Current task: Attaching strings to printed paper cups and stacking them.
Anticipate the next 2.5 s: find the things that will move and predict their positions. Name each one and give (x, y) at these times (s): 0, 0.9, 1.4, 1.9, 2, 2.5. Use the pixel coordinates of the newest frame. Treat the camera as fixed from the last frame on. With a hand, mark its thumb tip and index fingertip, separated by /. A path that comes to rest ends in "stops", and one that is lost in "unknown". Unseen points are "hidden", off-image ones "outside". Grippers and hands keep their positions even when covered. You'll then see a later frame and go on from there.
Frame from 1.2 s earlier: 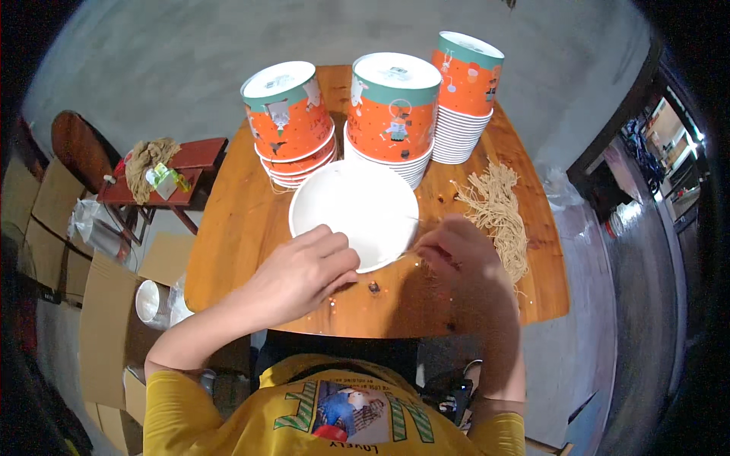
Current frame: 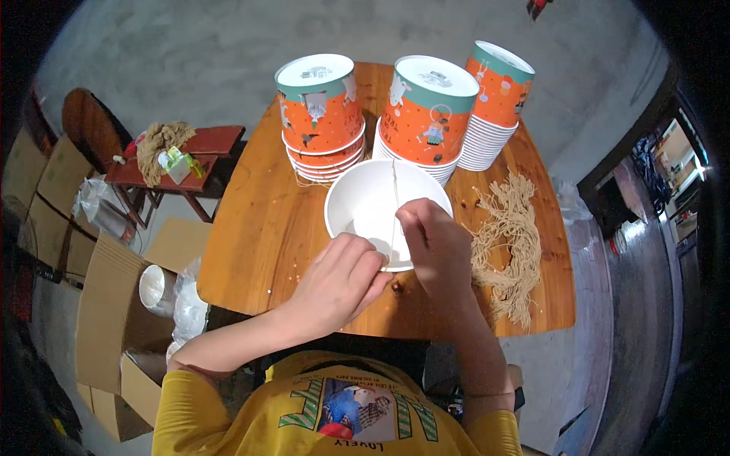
orange and green printed paper cup: (386, 213) (381, 218) (384, 247) (277, 83) (300, 48) (329, 104)
beige twine string: (396, 207) (398, 203) (389, 230) hidden hidden hidden
left hand: (383, 277)/(377, 264) (378, 280)/(379, 267) (340, 246)/(346, 236) (197, 77)/(211, 67) (198, 91)/(210, 83) (268, 150)/(276, 146)
right hand: (407, 216)/(410, 214) (402, 220)/(410, 218) (416, 240)/(419, 235) (357, 109)/(356, 123) (357, 83)/(353, 96) (362, 153)/(357, 160)

